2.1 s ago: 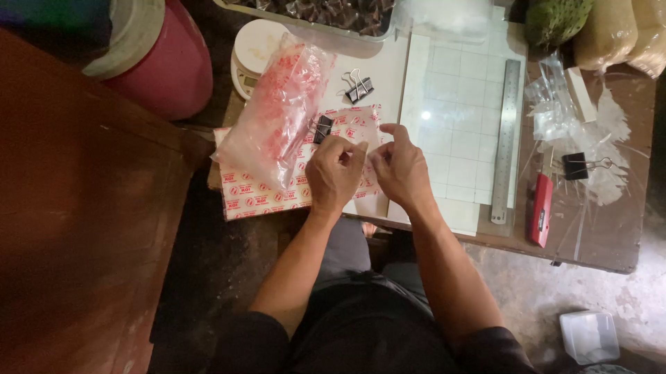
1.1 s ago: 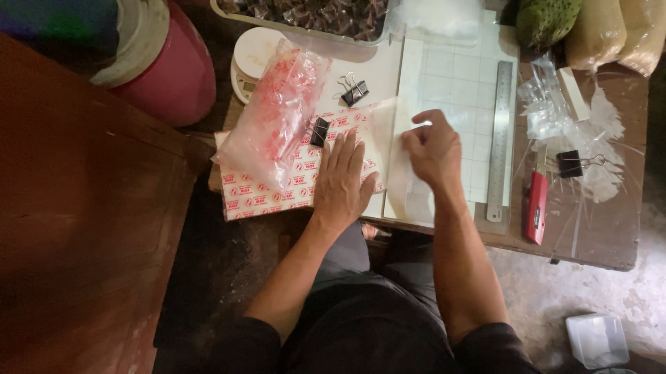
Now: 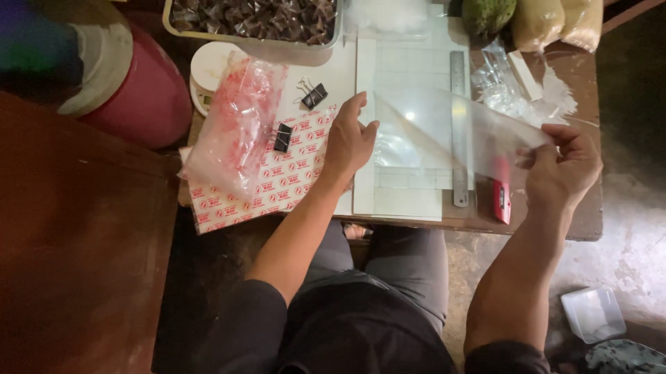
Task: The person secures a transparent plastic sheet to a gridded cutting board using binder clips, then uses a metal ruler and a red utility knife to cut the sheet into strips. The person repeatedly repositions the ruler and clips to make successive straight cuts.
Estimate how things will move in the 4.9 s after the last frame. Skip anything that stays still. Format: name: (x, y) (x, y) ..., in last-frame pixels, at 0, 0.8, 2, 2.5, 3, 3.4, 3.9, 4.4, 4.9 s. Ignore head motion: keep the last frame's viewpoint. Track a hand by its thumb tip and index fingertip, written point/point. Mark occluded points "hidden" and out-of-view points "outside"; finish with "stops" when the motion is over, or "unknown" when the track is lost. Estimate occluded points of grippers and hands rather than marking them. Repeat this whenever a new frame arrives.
transparent plastic sheet: (458, 135) (473, 134) (404, 148) (414, 136) (414, 134) (414, 143) (414, 137) (410, 148) (405, 150)
left hand: (374, 123)/(364, 97) (373, 100)/(371, 98) (342, 144)/(337, 135) (330, 131)/(333, 127) (329, 126)/(340, 120) (336, 124)/(341, 119) (335, 119)/(340, 119) (340, 130)/(344, 133) (340, 133)/(345, 138)
right hand: (546, 146)/(543, 131) (566, 135)/(594, 128) (463, 166)/(498, 135) (482, 136)/(491, 133) (488, 130)/(491, 132) (484, 136)/(488, 137) (486, 130)/(490, 134) (488, 145)/(491, 142) (552, 132)/(552, 136)

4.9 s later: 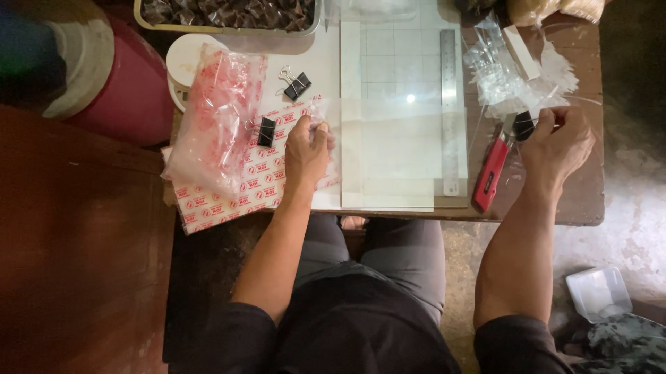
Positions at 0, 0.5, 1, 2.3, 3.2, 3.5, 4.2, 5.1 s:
black binder clip: (524, 126) (542, 115) (533, 95) (336, 93) (336, 93) (339, 93) (341, 94) (323, 109)
left hand: (322, 126)/(328, 131) (321, 125)/(327, 129) (321, 126)/(327, 130) (321, 124)/(325, 130) (322, 125)/(325, 128) (321, 124)/(325, 131) (322, 129)/(327, 128) (329, 121)/(327, 108)
right hand: (548, 113)/(548, 118) (570, 110)/(571, 113) (548, 96)/(576, 88) (350, 75)/(373, 65) (347, 79)/(371, 67) (353, 81)/(373, 70) (352, 82)/(367, 68) (330, 98)/(334, 83)

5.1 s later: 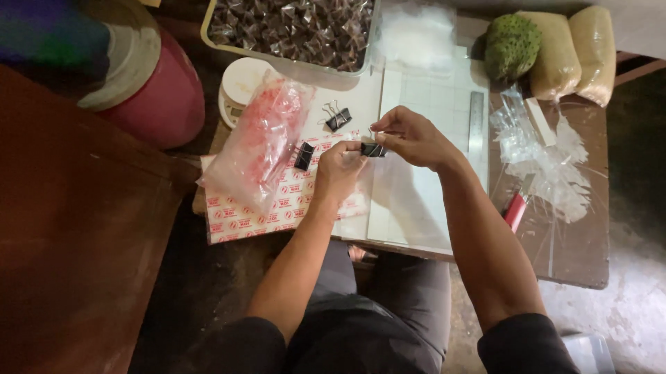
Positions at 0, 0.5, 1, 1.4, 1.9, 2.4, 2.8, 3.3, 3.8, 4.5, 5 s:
transparent plastic sheet: (411, 187) (395, 194) (418, 190) (427, 182) stops
black binder clip: (373, 150) (366, 152) (374, 149) (381, 138) (382, 141) (380, 141) (382, 141) (383, 142) (378, 142) stops
black binder clip: (338, 119) (336, 124) (416, 87) (478, 114) (463, 123) (443, 129) (424, 136) (421, 142) (442, 148) (456, 149) (455, 150)
left hand: (367, 160)/(366, 148) (363, 161)/(361, 151) (369, 159)/(364, 152) (373, 147)/(371, 137) (369, 144)/(370, 139) (366, 146)/(368, 137) (368, 146)/(370, 138) (371, 148)/(371, 140) (366, 149)/(366, 141) stops
right hand: (375, 140)/(379, 127) (339, 111)/(336, 107) (432, 76)/(434, 84) (504, 105)/(500, 112) (470, 133)/(476, 105) (454, 125)/(453, 107) (430, 123)/(427, 114) (426, 126)/(422, 118) (445, 134)/(441, 127) (459, 137)/(455, 129) (459, 139)/(453, 130)

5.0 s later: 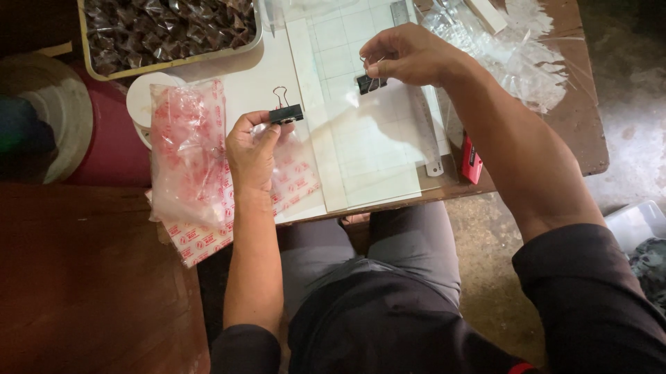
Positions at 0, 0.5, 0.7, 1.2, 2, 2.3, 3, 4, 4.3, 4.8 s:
transparent plastic sheet: (356, 135) (358, 116) (360, 89) (386, 101) (381, 103) (382, 94) stops
black binder clip: (286, 114) (284, 93) (287, 41) (324, 81) (313, 74) (317, 64) (318, 59) (320, 57) stops
black binder clip: (371, 83) (381, 56) (441, 4) (354, 136) (344, 141) stops
metal ruler: (418, 99) (418, 99) (418, 99) (418, 99) (418, 99) (418, 99) (427, 91) (491, 82) (498, 78) (524, 62)
red utility knife: (471, 156) (471, 156) (471, 156) (471, 156) (471, 156) (471, 134) (503, 130) stops
left hand: (279, 124)/(274, 117) (281, 103)/(276, 94) (286, 47)/(272, 31) (313, 52)/(308, 41) (315, 77)/(302, 56) (318, 61)/(308, 44) (315, 57)/(309, 42) (314, 56)/(310, 40) (317, 52)/(311, 37) (325, 54)/(307, 32)
right hand: (369, 71)/(363, 61) (381, 53)/(380, 20) (407, 48)/outside (348, 161)/(351, 136) (431, 158)/(448, 141) (465, 163)/(470, 147) (439, 161)/(462, 139) (508, 168)/(506, 177) (509, 172)/(506, 182) (515, 170)/(513, 177)

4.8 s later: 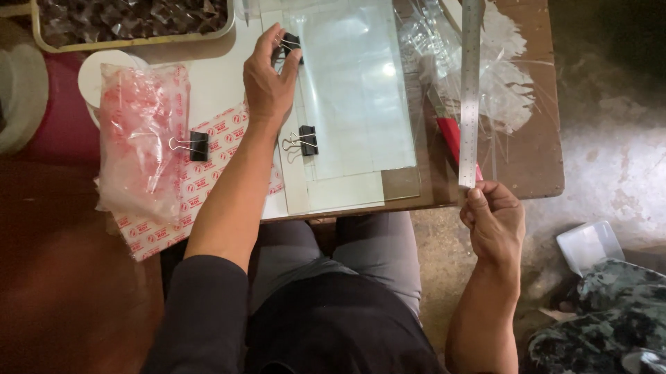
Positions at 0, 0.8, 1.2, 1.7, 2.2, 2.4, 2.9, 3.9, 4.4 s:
metal ruler: (469, 88) (471, 92) (461, 98) (429, 104) (376, 93) (383, 90) stops
right hand: (474, 187)/(472, 193) (471, 187)/(470, 190) (463, 188)/(464, 191) (433, 190)/(436, 185) (392, 171)/(396, 171) (396, 167)/(400, 169) (386, 179)/(407, 163) (386, 180)/(403, 159) (391, 183)/(408, 186)

